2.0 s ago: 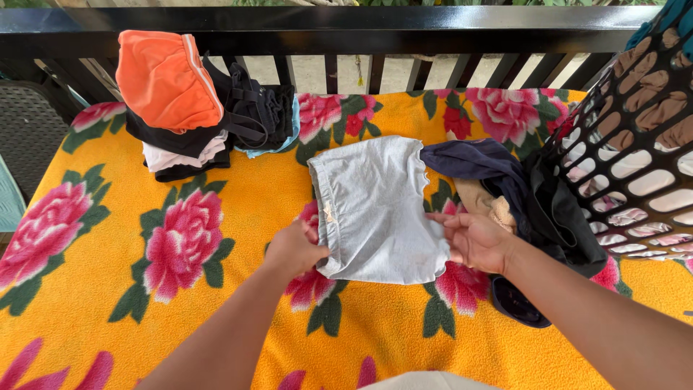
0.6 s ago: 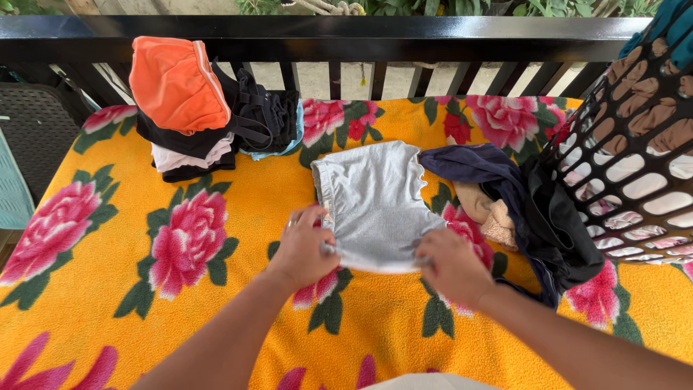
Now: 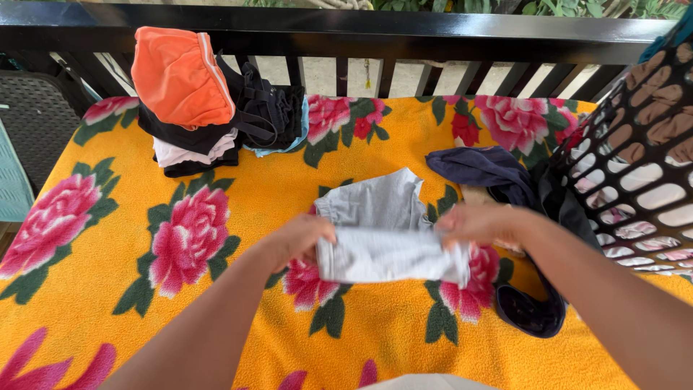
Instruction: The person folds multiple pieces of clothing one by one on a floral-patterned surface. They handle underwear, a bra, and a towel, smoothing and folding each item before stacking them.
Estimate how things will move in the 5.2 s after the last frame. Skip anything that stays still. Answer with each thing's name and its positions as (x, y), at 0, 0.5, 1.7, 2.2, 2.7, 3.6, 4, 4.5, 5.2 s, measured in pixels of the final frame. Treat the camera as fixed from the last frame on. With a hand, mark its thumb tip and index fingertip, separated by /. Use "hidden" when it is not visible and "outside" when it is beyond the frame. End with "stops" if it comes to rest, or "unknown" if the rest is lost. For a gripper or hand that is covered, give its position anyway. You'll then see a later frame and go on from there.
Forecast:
light grey underwear: (388, 233) (375, 211) (373, 207) (371, 208) (345, 209) (370, 220) (363, 206) (364, 209) (310, 118)
dark bra with straps: (266, 108) (266, 108) (266, 108) (266, 108) (266, 108) (266, 108) (266, 108) (249, 106) (277, 104)
left hand: (331, 242)/(337, 244) (335, 220)/(314, 226) (334, 220)/(328, 222) (332, 220)/(327, 224) (315, 214)/(307, 208) (331, 180)/(331, 169) (267, 93)/(272, 69) (232, 113)/(234, 89) (268, 136)/(271, 77)
right hand: (440, 242)/(439, 248) (427, 189)/(432, 182) (427, 157)/(420, 166) (407, 192)/(418, 166) (359, 196)/(357, 190) (379, 213)/(408, 206) (371, 198)/(380, 183) (374, 207)/(389, 195) (341, 114)/(340, 117)

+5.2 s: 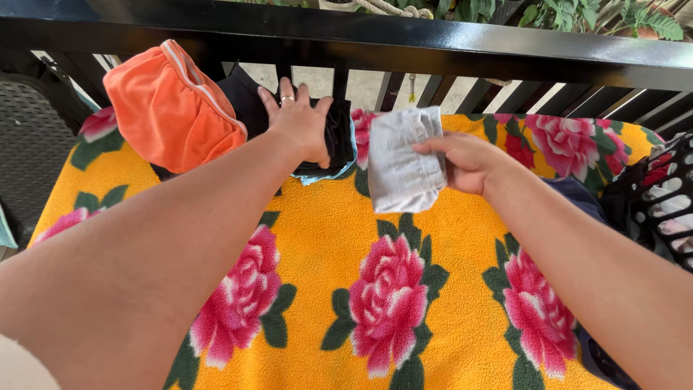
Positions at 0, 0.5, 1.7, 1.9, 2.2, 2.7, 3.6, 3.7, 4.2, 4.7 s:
light grey underwear: (405, 159) (383, 133) (320, 145) (340, 141) stops
navy patterned boxer briefs: (574, 197) (574, 197) (574, 197) (574, 197) (574, 197) (574, 197) (557, 204) (557, 203) (638, 266) (681, 281)
dark bra with straps: (330, 128) (325, 128) (329, 88) (326, 114) (326, 113) (290, 118) stops
left hand: (323, 166)/(326, 97) (313, 165)/(315, 100) (331, 126)/(318, 63) (327, 148)/(323, 86) (340, 137)/(328, 74) (372, 124)/(366, 93) (546, 250)/(542, 226) (565, 255)/(559, 232) (623, 236)/(600, 217) (631, 220)/(614, 220)
right hand: (416, 146)/(407, 146) (403, 120)/(389, 116) (350, 119)/(361, 96) (355, 116)/(363, 97) (359, 121)/(361, 107) (404, 126)/(390, 124) (572, 225)/(585, 194) (571, 235)/(595, 199) (642, 197)/(629, 208) (669, 185)/(637, 194)

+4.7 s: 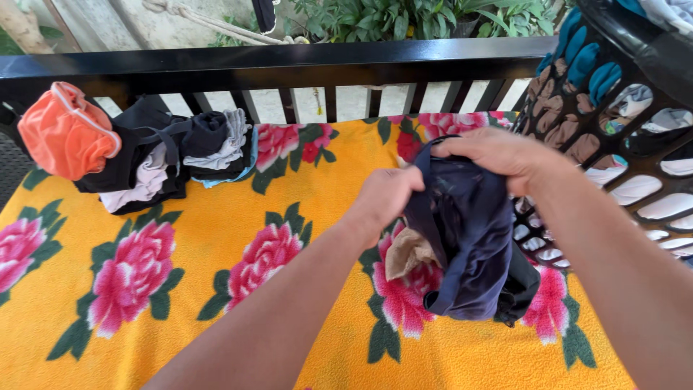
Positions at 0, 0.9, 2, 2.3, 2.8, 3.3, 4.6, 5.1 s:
navy patterned boxer briefs: (466, 227) (346, 210) (338, 173) (311, 185) (319, 203) (322, 204) (330, 213) (320, 207)
beige cloth garment: (409, 251) (409, 251) (409, 251) (409, 251) (431, 230) (347, 271) stops
left hand: (420, 181)/(426, 186) (318, 120)/(339, 132) (329, 219)/(354, 232) (281, 145)/(304, 152) (293, 179)/(312, 175) (306, 187)/(321, 181) (332, 176)/(347, 182) (282, 150)/(291, 151)
right hand: (437, 149)/(431, 161) (374, 182)/(358, 180) (409, 30)/(386, 34) (397, 151)/(393, 154) (412, 249)/(415, 249) (346, 178)/(334, 185) (358, 173)/(364, 147) (345, 189)/(348, 189)

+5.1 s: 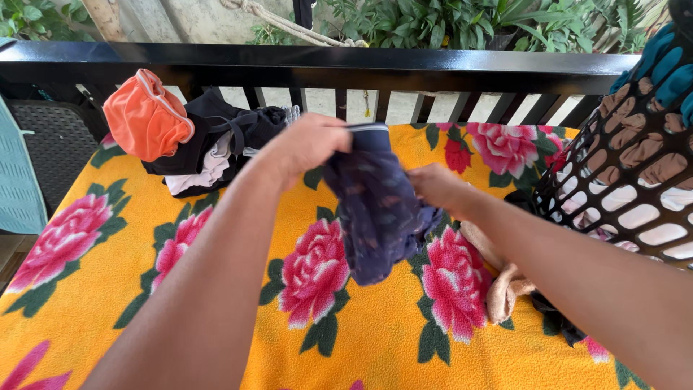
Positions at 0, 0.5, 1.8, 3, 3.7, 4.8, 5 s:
navy patterned boxer briefs: (379, 206) (374, 196) (406, 234) (437, 187) (384, 227) (359, 220) (361, 220)
left hand: (347, 147)/(353, 148) (271, 148)/(277, 141) (394, 217)/(389, 208) (314, 189)/(316, 198) (292, 246)/(287, 248) (407, 251)/(398, 251) (402, 248)/(398, 252)
right hand: (395, 189)/(395, 189) (444, 168)/(431, 176) (428, 171)/(408, 183) (527, 86)/(523, 83) (455, 228)/(459, 205) (434, 245)/(422, 217) (437, 243)/(427, 215)

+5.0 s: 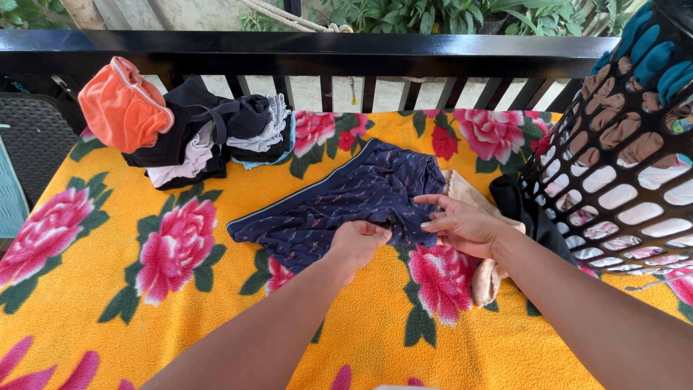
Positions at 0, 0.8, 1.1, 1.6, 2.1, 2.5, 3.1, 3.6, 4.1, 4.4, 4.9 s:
navy patterned boxer briefs: (349, 206) (354, 205) (360, 213) (355, 211) (358, 235) (382, 207) (391, 207) (376, 242) (366, 242) (368, 232) (373, 237)
left hand: (390, 234)/(386, 237) (394, 250)/(395, 252) (394, 294)/(398, 287) (294, 265)/(301, 245) (275, 312)/(274, 309) (368, 150)/(372, 146) (338, 189)/(320, 193) (324, 225)/(310, 229) (322, 209)/(319, 206) (319, 209)/(314, 199) (321, 218)/(318, 201)
right hand: (424, 228)/(415, 200) (442, 197)/(437, 188) (433, 235)/(432, 223) (380, 272)/(384, 252) (389, 293)/(385, 288) (420, 248)/(420, 246) (423, 251)/(429, 243) (425, 291)/(431, 284) (400, 207)/(404, 193) (425, 180)/(427, 170) (419, 207)/(431, 177)

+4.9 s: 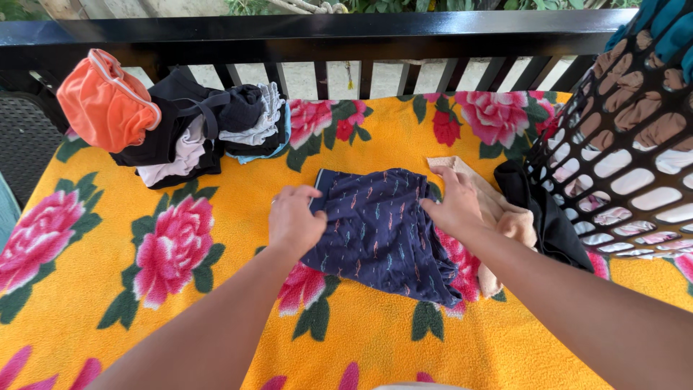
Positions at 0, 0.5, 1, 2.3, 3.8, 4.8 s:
navy patterned boxer briefs: (377, 233) (365, 223) (376, 245) (415, 237) (414, 232) (224, 67)
left hand: (322, 215)/(319, 198) (318, 283)/(343, 237) (313, 229)/(303, 230) (405, 215)/(395, 205) (401, 218)/(398, 216) (82, 96)/(57, 92)
right hand: (424, 201)/(435, 169) (388, 300)/(373, 246) (433, 254)/(411, 253) (425, 162)/(399, 193) (442, 240)/(431, 197) (248, 52)/(239, 63)

